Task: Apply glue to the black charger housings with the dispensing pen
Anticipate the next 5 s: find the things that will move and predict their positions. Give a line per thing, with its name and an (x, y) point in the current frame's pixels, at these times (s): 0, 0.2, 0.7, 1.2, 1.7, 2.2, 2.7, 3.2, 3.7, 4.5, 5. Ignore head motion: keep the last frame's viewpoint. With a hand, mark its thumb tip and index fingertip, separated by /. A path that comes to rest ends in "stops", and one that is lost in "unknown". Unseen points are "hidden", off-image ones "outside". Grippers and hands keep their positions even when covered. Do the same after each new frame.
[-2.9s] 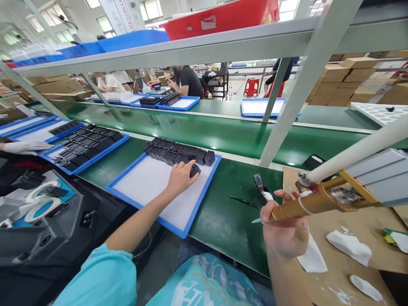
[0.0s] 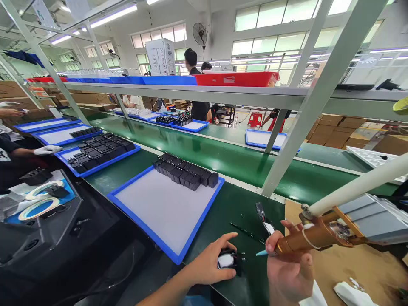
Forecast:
gold glue dispensing pen: (322, 233) (321, 233) (321, 247) (327, 235) (326, 234) (327, 233) (327, 234) (319, 233) (312, 234) (304, 227) (302, 228)
black charger housing: (227, 260) (227, 258) (227, 256) (231, 254) (230, 259) (230, 266) (230, 268) (225, 262) (220, 264) (222, 248) (223, 249)
left hand: (235, 282)/(238, 236) (234, 282)/(245, 245) (235, 282)/(241, 252) (230, 271)/(242, 255) (231, 279)/(247, 251) (228, 287)/(240, 273) (231, 289)/(241, 256) (230, 282)/(236, 260) (224, 284)/(231, 262) (227, 261)/(223, 243) (228, 262)/(224, 244)
right hand: (310, 254)/(299, 228) (309, 252)/(299, 228) (310, 251)/(300, 227) (305, 252)/(298, 226) (304, 249)/(298, 226) (301, 248)/(296, 225) (302, 247)/(294, 225) (298, 249)/(291, 224) (294, 248)/(286, 220) (279, 244)/(269, 213) (281, 246)/(270, 216)

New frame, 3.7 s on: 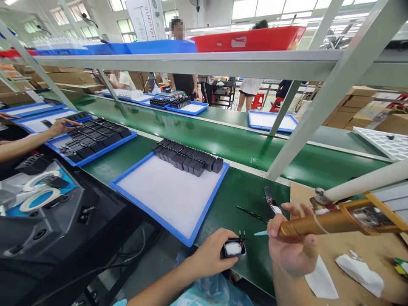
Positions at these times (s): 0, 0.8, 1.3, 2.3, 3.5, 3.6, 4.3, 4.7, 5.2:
gold glue dispensing pen: (335, 221) (330, 215) (329, 217) (324, 214) (344, 220) stops
black charger housing: (233, 248) (234, 233) (234, 234) (243, 233) (243, 227) (245, 230) (246, 238) stops
left hand: (234, 261)/(240, 242) (237, 242)/(232, 226) (237, 242)/(232, 227) (248, 241)/(243, 225) (241, 231)/(246, 226) (238, 234)/(251, 229) (244, 238)/(252, 235) (244, 243)/(248, 234) (241, 238)/(244, 229)
right hand: (314, 235)/(302, 206) (302, 232)/(286, 200) (304, 235)/(288, 203) (303, 233)/(288, 203) (329, 238)/(314, 213) (330, 239)/(314, 214) (330, 240)/(313, 215) (329, 240)/(313, 217) (328, 240)/(316, 216)

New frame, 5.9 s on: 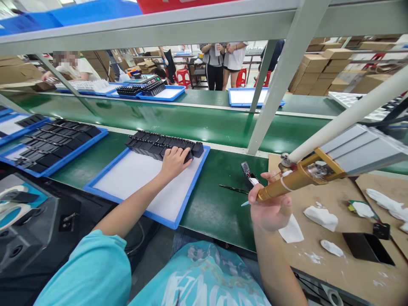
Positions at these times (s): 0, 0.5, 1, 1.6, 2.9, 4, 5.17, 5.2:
gold glue dispensing pen: (301, 176) (303, 177) (301, 178) (302, 177) (288, 178) (286, 175) (301, 179) (301, 180)
black charger housing: (250, 178) (250, 179) (230, 190) (214, 207) (216, 209) (220, 207) (224, 204) (224, 204)
left hand: (190, 159)/(189, 150) (249, 197)/(242, 160) (229, 202)/(237, 166) (212, 205)/(214, 206) (224, 216)/(221, 201) (230, 214)/(226, 198) (224, 208)/(231, 195) (225, 208)/(232, 197)
right hand: (288, 197)/(281, 177) (291, 197)/(283, 178) (291, 197)/(281, 178) (288, 196)/(276, 178) (266, 195)/(257, 172) (262, 196)/(253, 173) (287, 196)/(274, 177) (287, 196)/(275, 177)

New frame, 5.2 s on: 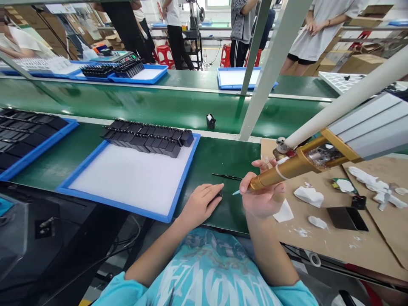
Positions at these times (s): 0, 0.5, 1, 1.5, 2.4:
black charger housing: (217, 195) (219, 197) (196, 187) (179, 147) (181, 151)
black charger housing: (210, 122) (210, 122) (210, 122) (210, 122) (200, 119)
left hand: (219, 197)/(225, 185) (221, 200)/(225, 188) (190, 179)/(198, 172) (185, 151)/(183, 142) (191, 132)/(203, 116)

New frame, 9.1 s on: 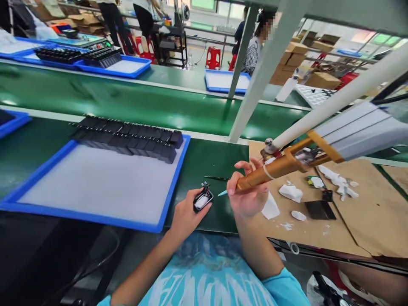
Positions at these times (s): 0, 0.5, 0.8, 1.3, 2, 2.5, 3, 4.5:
gold glue dispensing pen: (287, 162) (282, 162) (281, 162) (275, 163) (277, 164) (290, 166) stops
black charger housing: (203, 200) (202, 201) (202, 202) (206, 199) (204, 197) (201, 199) (206, 197) (205, 187)
left hand: (207, 203)/(202, 191) (209, 204)/(205, 193) (209, 204)/(204, 194) (213, 203)/(209, 191) (210, 202)/(206, 192) (192, 198)/(194, 187) (211, 208)/(199, 184) (209, 192)/(211, 184)
right hand: (265, 181)/(251, 161) (259, 182)/(243, 166) (260, 182)/(245, 161) (254, 185)/(239, 159) (261, 187)/(242, 160) (277, 185)/(261, 161) (276, 183)/(261, 164) (274, 184)/(264, 168)

